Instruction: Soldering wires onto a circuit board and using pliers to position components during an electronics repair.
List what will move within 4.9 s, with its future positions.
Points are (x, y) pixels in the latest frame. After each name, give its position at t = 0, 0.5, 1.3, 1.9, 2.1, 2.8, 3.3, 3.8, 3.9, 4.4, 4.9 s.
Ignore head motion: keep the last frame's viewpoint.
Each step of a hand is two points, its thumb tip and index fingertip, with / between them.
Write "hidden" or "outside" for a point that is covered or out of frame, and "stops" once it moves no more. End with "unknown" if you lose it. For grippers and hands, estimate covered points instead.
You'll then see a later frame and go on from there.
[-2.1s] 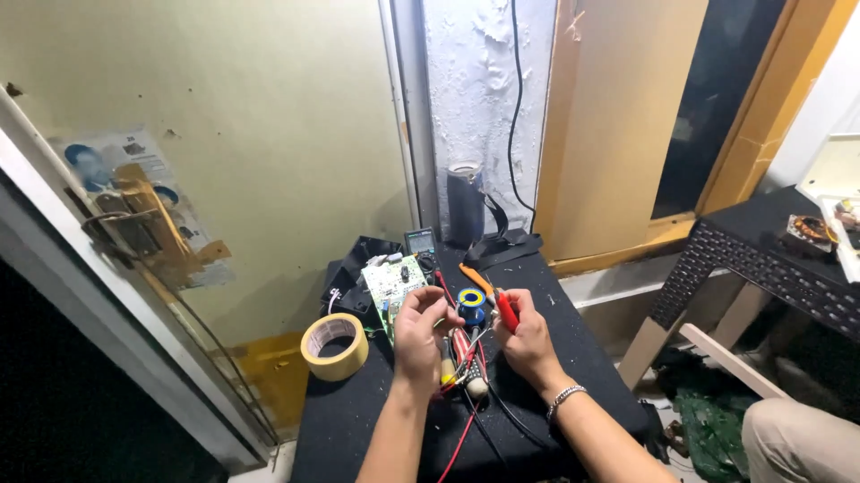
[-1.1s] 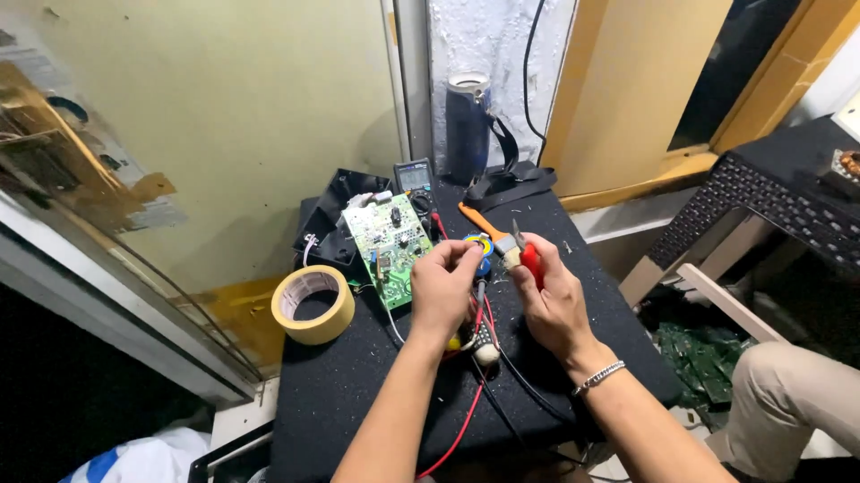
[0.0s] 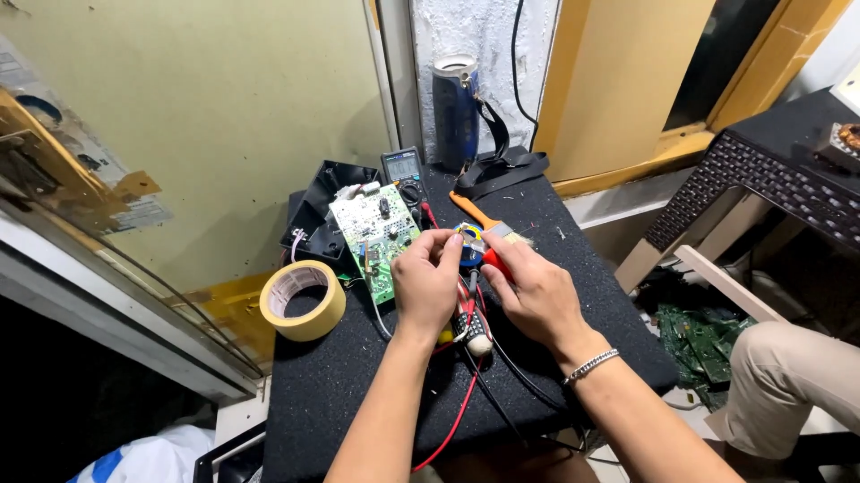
red utility knife: (492, 258) (489, 260) (521, 254) (533, 254) (532, 254) (525, 258) (531, 261) (529, 256) (529, 256) stops
left hand: (457, 239)/(462, 237) (454, 243)/(461, 242) (469, 257)/(478, 256) (482, 270)/(492, 272) (481, 271)/(490, 274) (480, 261)/(483, 258) (474, 256)/(475, 252) (484, 263)/(488, 257) (484, 263)/(488, 259) (473, 258)/(476, 256) (489, 275)/(492, 266)
right hand: (483, 268)/(480, 236) (482, 272)/(481, 241) (495, 255)/(506, 225) (503, 258)/(506, 234) (501, 259)/(506, 234) (493, 270)/(504, 247) (498, 267)/(503, 249) (490, 267)/(501, 242) (491, 267)/(504, 242) (501, 259)/(509, 239) (506, 252)/(503, 251)

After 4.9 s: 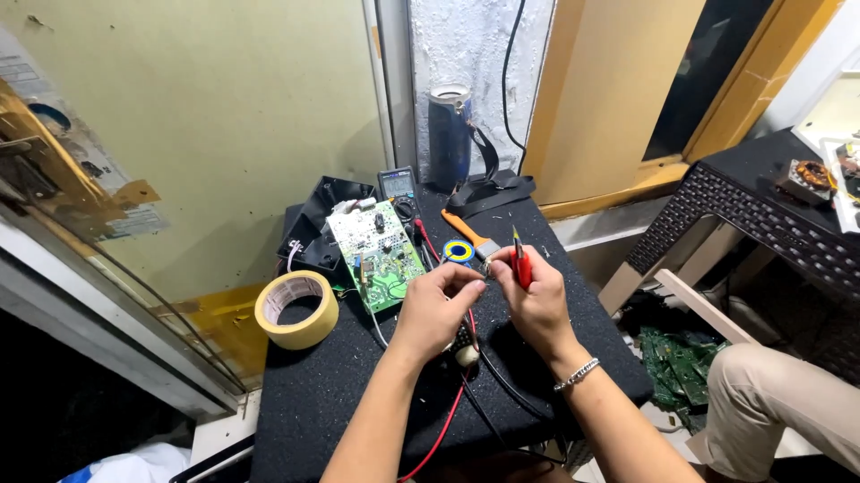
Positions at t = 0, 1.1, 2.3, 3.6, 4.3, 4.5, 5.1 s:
red utility knife: (521, 267) (484, 269) (483, 270) (481, 271) (483, 272) (482, 273) (520, 268)
left hand: (478, 284)/(481, 276) (453, 262)/(456, 261) (459, 267)/(464, 262) (453, 272)/(458, 267) (453, 274)/(458, 271) (453, 274)/(459, 269) (468, 277)/(469, 285)
right hand: (494, 263)/(491, 262) (473, 277)/(471, 257) (475, 274)/(468, 267) (475, 277)/(467, 270) (477, 277)/(468, 271) (476, 276)/(468, 272) (502, 274)/(498, 252)

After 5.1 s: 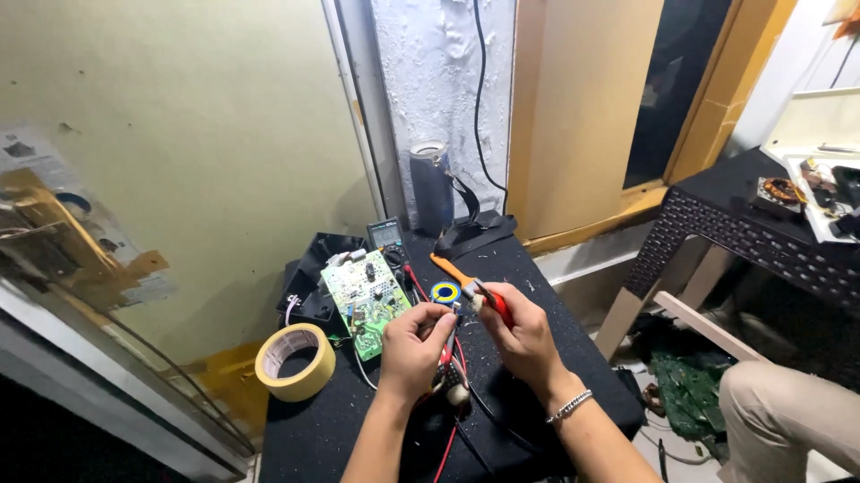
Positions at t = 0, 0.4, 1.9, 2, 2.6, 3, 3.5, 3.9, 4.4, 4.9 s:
red utility knife: (499, 305) (505, 311) (484, 308) (474, 311) (472, 310) (475, 308) (483, 299) (482, 306) (474, 315) (463, 310)
left hand: (452, 317)/(455, 324) (462, 325)/(467, 317) (432, 302)/(430, 300) (430, 301)/(428, 297) (430, 304)/(429, 301) (430, 306)/(430, 302) (445, 299)/(441, 301) (435, 299)/(435, 300) stops
right hand: (481, 311)/(477, 291) (472, 314)/(472, 292) (468, 318)/(469, 306) (462, 321)/(461, 312) (478, 329)/(465, 300) (482, 323)/(469, 294) (491, 319)/(482, 279) (486, 324)/(471, 290) (489, 335)/(468, 303) (484, 335)/(463, 304)

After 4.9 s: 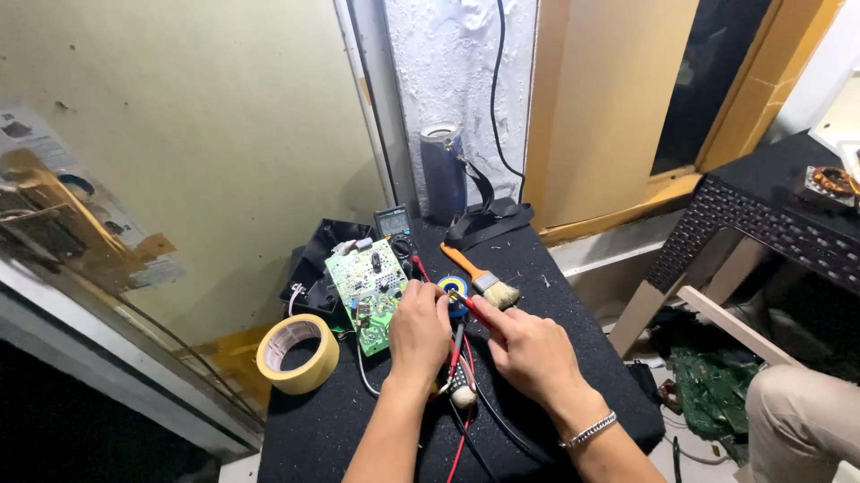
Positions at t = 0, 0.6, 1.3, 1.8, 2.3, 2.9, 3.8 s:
right hand: (494, 335)/(474, 300) (490, 331)/(473, 303) (485, 334)/(465, 300) (488, 337)/(468, 302) (471, 336)/(464, 312) (474, 322)/(466, 320) (475, 329)/(466, 319)

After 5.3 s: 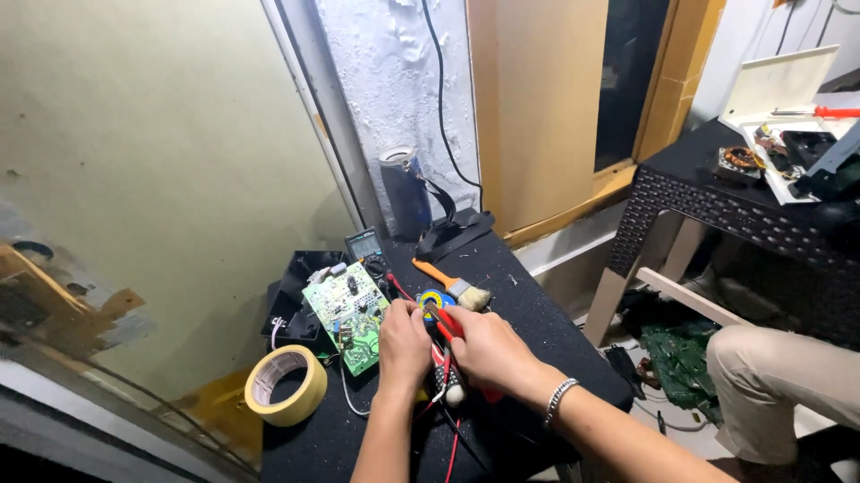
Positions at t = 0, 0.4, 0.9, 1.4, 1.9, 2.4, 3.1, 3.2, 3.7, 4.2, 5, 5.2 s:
red utility knife: (449, 323) (463, 290) (462, 279) (467, 279) (459, 286) (472, 277) (458, 287) (459, 286) (468, 290) (495, 399) (491, 399) (489, 396)
thin grey wire: (353, 408) (358, 401) (363, 395) (363, 395) (362, 399) (362, 393) (353, 414) (349, 428) (355, 447) stops
left hand: (416, 312)/(417, 313) (422, 302)/(425, 304) (434, 300)/(441, 300) (444, 303)/(446, 299) (437, 304)/(440, 300) (429, 303)/(430, 301) (430, 326)/(430, 319) (441, 363)/(443, 356) (457, 407)/(454, 402) (455, 403)/(452, 403) (452, 398)/(447, 404) (454, 399)/(449, 409)
right hand: (456, 338)/(447, 313) (448, 297)/(448, 278) (446, 296)/(454, 263) (450, 296)/(460, 267) (442, 304)/(453, 271) (455, 290)/(465, 269) (458, 299)/(450, 276) (460, 299)/(452, 274) (468, 306)/(460, 282) (517, 411)/(479, 382) (513, 405)/(475, 382) (514, 404)/(475, 381)

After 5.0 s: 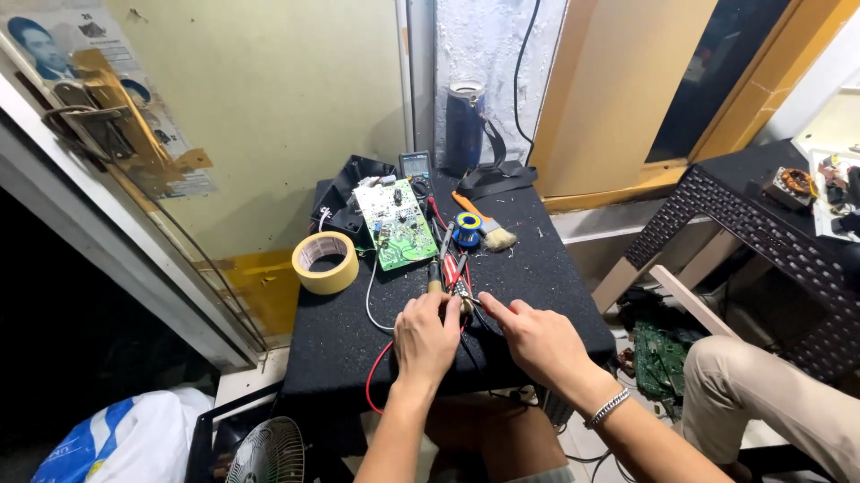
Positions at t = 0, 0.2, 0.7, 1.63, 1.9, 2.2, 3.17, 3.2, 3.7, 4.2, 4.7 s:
red utility knife: (489, 311) (488, 309) (495, 311) (479, 316) (477, 315) (476, 317) (468, 316) (468, 316) (499, 301) (474, 285) (477, 288)
left hand: (459, 299)/(452, 305) (459, 302)/(452, 309) (463, 304)/(462, 300) (453, 300)/(454, 300) (454, 302)/(454, 301) (454, 301)/(454, 303) (451, 306)/(453, 306) (452, 307)/(454, 306) (436, 300)/(440, 298) stops
right hand: (506, 320)/(480, 295) (507, 320)/(480, 294) (505, 325)/(484, 295) (489, 330)/(478, 307) (486, 331)/(475, 306) (487, 332)/(475, 305) (480, 334)/(468, 305) (480, 334)/(468, 305) (481, 295)/(479, 280) (452, 289)/(461, 267) (453, 296)/(468, 266)

